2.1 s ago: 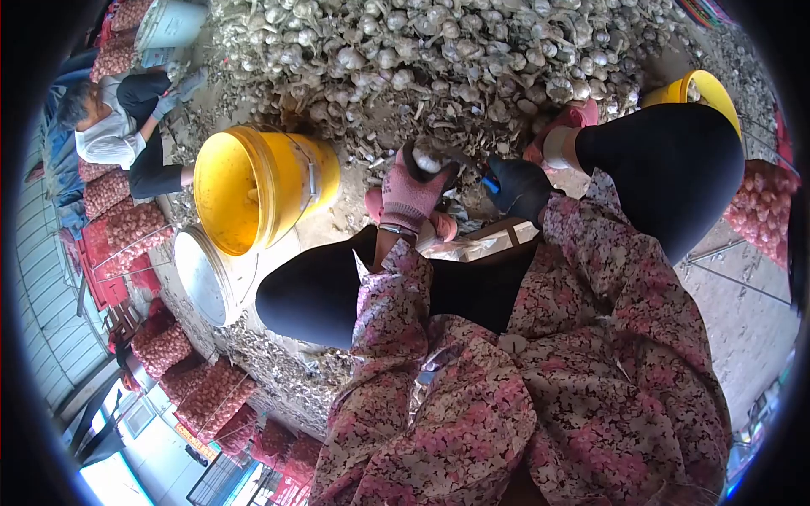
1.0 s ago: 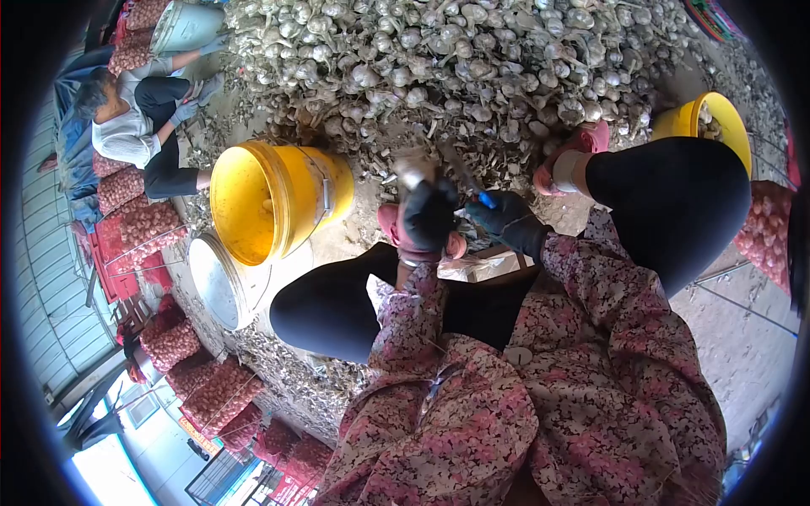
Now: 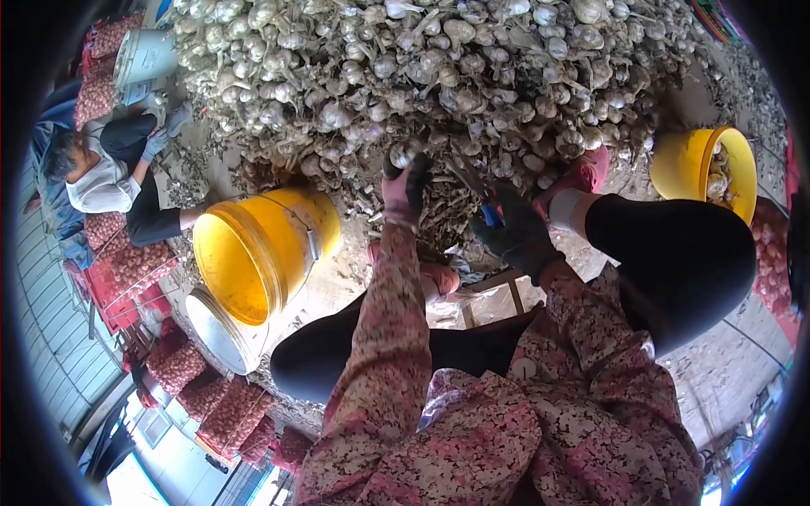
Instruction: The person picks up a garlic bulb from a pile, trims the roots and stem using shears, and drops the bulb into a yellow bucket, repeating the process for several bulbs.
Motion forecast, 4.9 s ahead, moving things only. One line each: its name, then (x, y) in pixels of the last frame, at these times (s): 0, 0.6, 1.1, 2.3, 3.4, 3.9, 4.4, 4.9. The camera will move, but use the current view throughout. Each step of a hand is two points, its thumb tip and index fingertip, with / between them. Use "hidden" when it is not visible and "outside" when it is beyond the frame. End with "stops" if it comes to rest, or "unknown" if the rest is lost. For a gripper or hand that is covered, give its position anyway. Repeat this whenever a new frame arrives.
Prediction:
blue-handled shears: (483, 202) (477, 265) (483, 232) (499, 222) (481, 252) (481, 259) (471, 257) (473, 248)
garlic bulb: (402, 154) (424, 247) (418, 236) (249, 285) hidden hidden hidden hidden
garlic bulb: hidden hidden hidden hidden (417, 233) (400, 242) (408, 235) (415, 228)
left hand: (425, 163)/(406, 143) (447, 258)/(420, 226) (432, 246)/(415, 223) (360, 210)/(355, 192) (441, 242)/(425, 227) (401, 243)/(407, 249) (431, 249)/(436, 241) (427, 242)/(419, 226)
right hand: (473, 221)/(492, 200) (483, 278)/(490, 246) (479, 250)/(488, 237) (487, 228)/(482, 241) (489, 265)/(496, 242) (474, 277)/(488, 260) (467, 275)/(483, 260) (468, 271)/(480, 239)

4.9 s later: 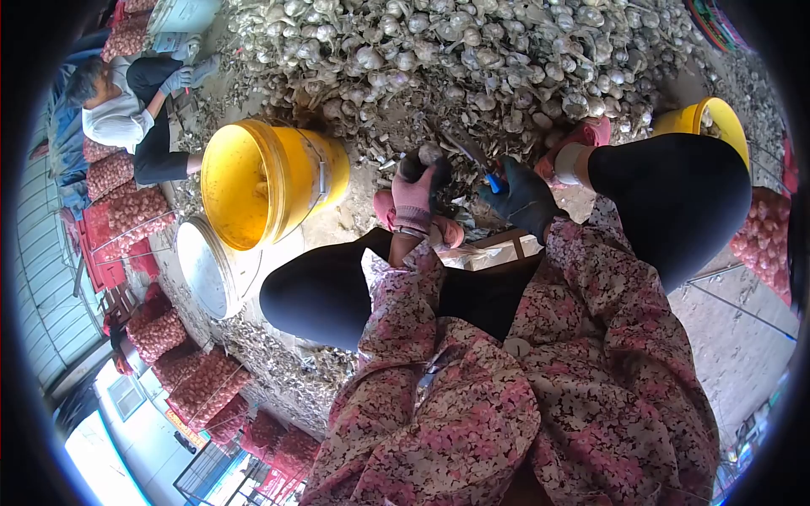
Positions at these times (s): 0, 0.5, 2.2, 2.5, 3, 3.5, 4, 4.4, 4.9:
blue-handled shears: (486, 172) (490, 185) (494, 149) (485, 139) (482, 160) (476, 157) (474, 181) (464, 193) (477, 185)
garlic bulb: hidden hidden (380, 62) (391, 71) (433, 140) (449, 157) (421, 159) (426, 163) (428, 171)
left hand: (441, 168)/(434, 153) (450, 180)/(441, 157) (369, 55)/(384, 51) (379, 66)/(400, 65) (419, 139)/(437, 127) (444, 165)/(464, 159) (444, 172)/(406, 146) (444, 178)/(405, 148) (452, 182)/(419, 163)
right hand: (481, 192)/(493, 167) (499, 203)/(506, 162) (484, 165)/(495, 157) (478, 155)/(489, 145) (476, 178)/(483, 175) (467, 185)/(469, 175) (483, 198)/(491, 159) (471, 219)/(478, 195) (494, 197)/(498, 185)

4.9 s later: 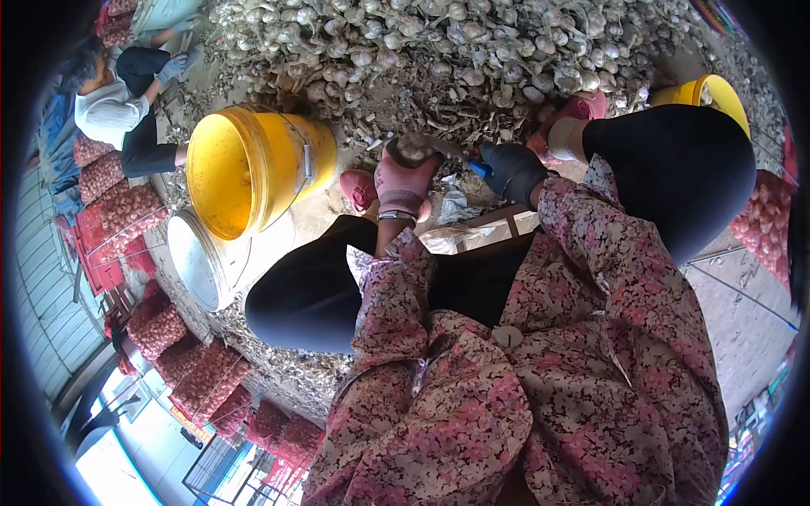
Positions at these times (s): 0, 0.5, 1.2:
blue-handled shears: (466, 161) (472, 147) (477, 114)
garlic bulb: (413, 148) (248, 157) hidden
left hand: (438, 158)/(403, 140) (270, 164)/(272, 136) (394, 60)/(389, 73)
right hand: (484, 173)/(487, 161) (463, 169)/(472, 165) (465, 131)/(475, 124)

